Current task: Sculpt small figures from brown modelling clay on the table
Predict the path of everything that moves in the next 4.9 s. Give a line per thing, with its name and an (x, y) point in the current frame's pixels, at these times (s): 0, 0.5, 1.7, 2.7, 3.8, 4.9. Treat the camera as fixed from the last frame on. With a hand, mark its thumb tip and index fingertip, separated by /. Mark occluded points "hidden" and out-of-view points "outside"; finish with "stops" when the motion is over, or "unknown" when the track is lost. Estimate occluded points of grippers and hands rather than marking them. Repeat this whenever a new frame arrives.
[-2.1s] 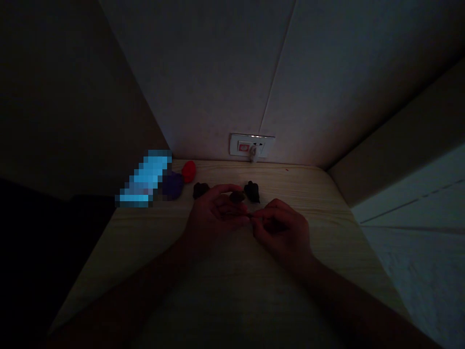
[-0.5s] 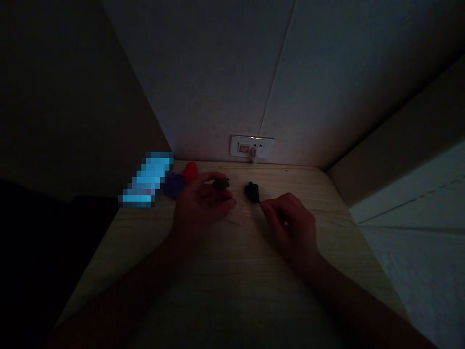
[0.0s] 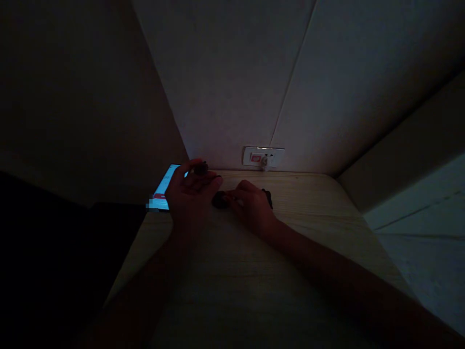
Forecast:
brown clay figure: (201, 169) (208, 173) (246, 201) (250, 202) stops
small brown clay piece: hidden hidden (262, 218) (269, 209) (264, 217) (263, 218)
left hand: (223, 180)/(201, 162) (226, 183)/(208, 166) (260, 218)/(246, 196) (248, 209)/(252, 196) (265, 219)/(251, 195) (262, 219)/(250, 195)
right hand: (227, 198)/(226, 199) (225, 206)/(221, 200) (263, 222)/(261, 220) (269, 213)/(268, 208) (265, 215)/(266, 220) (265, 224)/(261, 220)

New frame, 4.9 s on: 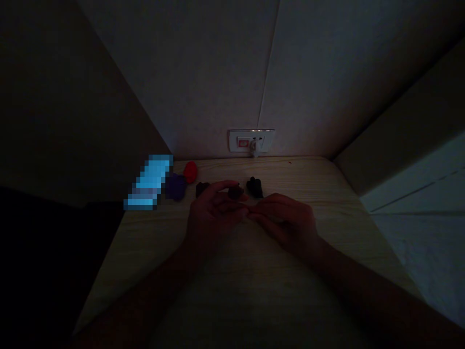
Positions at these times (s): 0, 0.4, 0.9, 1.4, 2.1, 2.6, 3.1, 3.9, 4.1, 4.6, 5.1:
right hand: (252, 217)/(246, 214) (251, 216)/(249, 207) (252, 218)/(247, 208) (256, 219)/(253, 216) (255, 223)/(251, 217) (258, 224)/(257, 221) (258, 225)/(254, 225) (253, 223)/(251, 217) (253, 223)/(251, 216) (253, 221)/(252, 215) (254, 222)/(252, 219)

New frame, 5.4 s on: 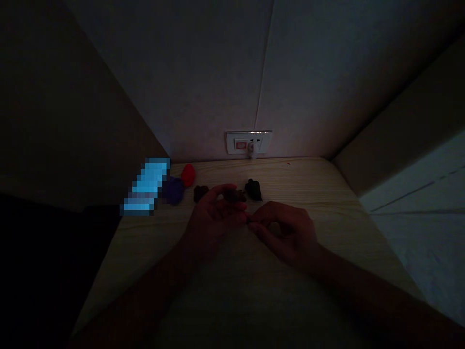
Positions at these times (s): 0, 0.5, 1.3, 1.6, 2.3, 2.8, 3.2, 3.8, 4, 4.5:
right hand: (251, 227)/(251, 225) (254, 217)/(252, 216) (250, 223)/(250, 218) (252, 223)/(249, 219) (249, 223)/(250, 215) (252, 221)/(249, 219) (250, 220)/(250, 219) (250, 221)/(251, 220) (251, 218)/(253, 219) (252, 216)/(255, 218)

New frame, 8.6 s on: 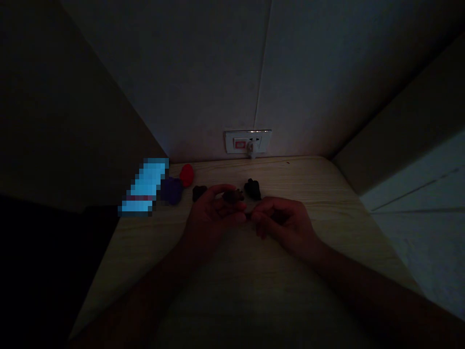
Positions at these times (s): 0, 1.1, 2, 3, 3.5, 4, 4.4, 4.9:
brown clay figure: (232, 196) (228, 194) (230, 198) (231, 195) (228, 189) stops
left hand: (247, 218)/(232, 191) (245, 216)/(227, 188) (248, 217)/(232, 193) (229, 200)/(234, 193) (232, 200)/(236, 191) (233, 200)/(234, 196) (232, 204)/(238, 202) (233, 204)/(228, 207)
right hand: (250, 218)/(254, 221) (251, 218)/(250, 212) (248, 221)/(245, 211) (249, 211)/(254, 207) (248, 212)/(251, 209) (247, 215)/(248, 213) (249, 215)/(247, 207) (249, 206)/(253, 209)

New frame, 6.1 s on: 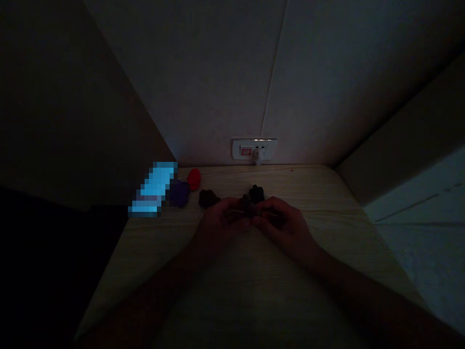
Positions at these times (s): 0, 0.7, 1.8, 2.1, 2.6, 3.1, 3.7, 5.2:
brown clay figure: (246, 206) (246, 230) (244, 242) stops
small brown clay piece: hidden hidden (265, 215) (256, 218) stops
left hand: (254, 221)/(248, 207) (219, 199)/(216, 195) (239, 212)/(240, 212) (250, 220)/(252, 223) (253, 221)/(257, 215) (251, 220)/(256, 217) (252, 221)/(255, 216) (253, 225)/(254, 215)
right hand: (251, 220)/(253, 212) (252, 242)/(259, 239) (268, 210)/(261, 205) (262, 221)/(263, 215) (257, 225)/(254, 222) (256, 225)/(256, 225) (258, 224)/(257, 223) (258, 223)/(256, 221)

